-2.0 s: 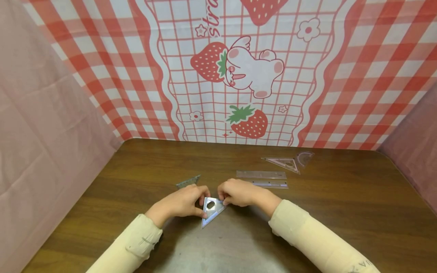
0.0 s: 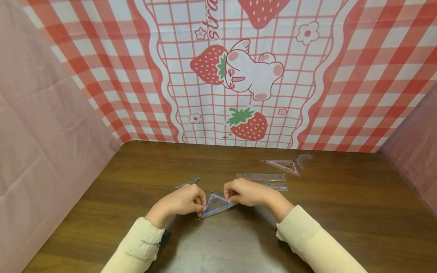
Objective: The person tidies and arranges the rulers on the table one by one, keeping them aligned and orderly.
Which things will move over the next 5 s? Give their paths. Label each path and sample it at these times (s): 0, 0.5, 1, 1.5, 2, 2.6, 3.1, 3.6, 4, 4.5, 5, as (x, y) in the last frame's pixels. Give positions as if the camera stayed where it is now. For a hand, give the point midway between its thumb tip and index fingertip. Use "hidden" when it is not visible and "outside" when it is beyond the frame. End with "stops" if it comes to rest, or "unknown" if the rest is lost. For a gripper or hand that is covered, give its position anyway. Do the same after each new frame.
blue-edged clear triangle ruler: (216, 205) (219, 205) (223, 204) (226, 204) (231, 203) (238, 202) (245, 200) (251, 199) (255, 199) (257, 200) (258, 202)
left hand: (208, 209) (210, 208) (214, 207) (218, 207) (224, 205) (230, 203) (236, 201) (242, 200) (246, 199) (249, 199) (249, 202)
right hand: (232, 201) (235, 201) (239, 202) (243, 202) (248, 202) (255, 201) (262, 201) (268, 200) (270, 201) (273, 202) (274, 204)

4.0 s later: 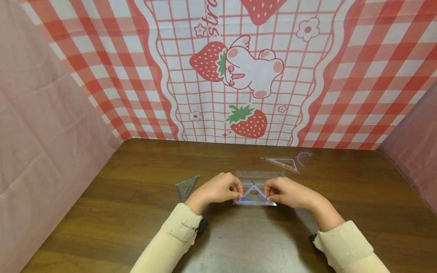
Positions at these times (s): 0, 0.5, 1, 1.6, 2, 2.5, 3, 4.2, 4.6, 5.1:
left hand: (246, 196) (249, 196) (249, 199) (248, 198) (248, 197) (247, 197) (247, 196) (247, 195) (238, 194) (221, 192)
right hand: (270, 199) (272, 199) (273, 201) (273, 201) (272, 200) (270, 199) (269, 198) (267, 197) (265, 195) (259, 190)

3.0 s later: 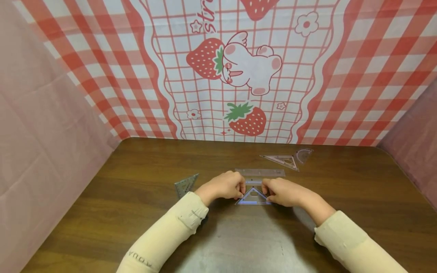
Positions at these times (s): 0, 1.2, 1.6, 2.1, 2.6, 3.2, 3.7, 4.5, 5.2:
left hand: (246, 195) (246, 194) (237, 192) (220, 191) (210, 187) (194, 184) (188, 183) (185, 184) (185, 185)
right hand: (269, 196) (266, 195) (264, 193) (258, 189) (246, 187) (238, 186) (226, 183) (207, 176) (198, 179)

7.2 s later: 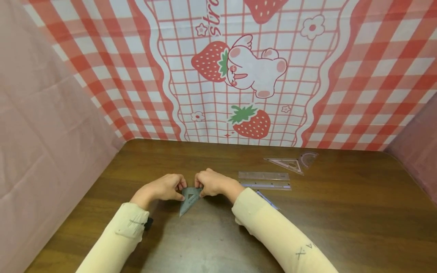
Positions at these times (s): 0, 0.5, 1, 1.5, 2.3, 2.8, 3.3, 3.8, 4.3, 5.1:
gray-green triangle ruler: (189, 199) (189, 197) (189, 196) (192, 196) (194, 195) (198, 195) (200, 196) (202, 196) (206, 196) (212, 196)
left hand: (189, 193) (190, 191) (191, 189) (193, 190) (192, 193) (195, 193) (197, 193) (199, 193) (203, 193) (209, 193)
right hand: (203, 192) (204, 191) (204, 192) (207, 191) (210, 190) (212, 191) (215, 192) (217, 192) (220, 193) (226, 194)

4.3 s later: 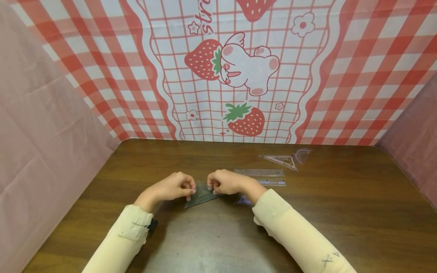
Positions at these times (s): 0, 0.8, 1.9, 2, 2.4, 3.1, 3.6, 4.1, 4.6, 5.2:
gray-green triangle ruler: (202, 194) (208, 194) (218, 195) (219, 195) (223, 196) (232, 195) (236, 195) (242, 198) (245, 201) (248, 208)
left hand: (199, 191) (205, 191) (211, 194) (212, 194) (215, 195) (223, 195) (227, 195) (231, 198) (234, 201) (238, 207)
right hand: (216, 191) (222, 192) (234, 192) (235, 192) (238, 192) (247, 193) (250, 194) (255, 197) (259, 201) (263, 208)

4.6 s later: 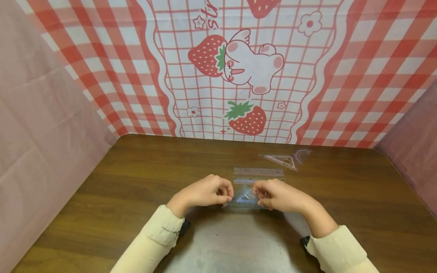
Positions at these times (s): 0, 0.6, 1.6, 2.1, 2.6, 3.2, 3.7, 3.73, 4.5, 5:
gray-green triangle ruler: (245, 200) (249, 207) (251, 214) (251, 217) stops
left hand: (234, 199) (238, 205) (240, 212) (241, 215) stops
right hand: (260, 200) (264, 207) (265, 215) (268, 217) (269, 217) (269, 217) (268, 216) (268, 216) (270, 217) (272, 213)

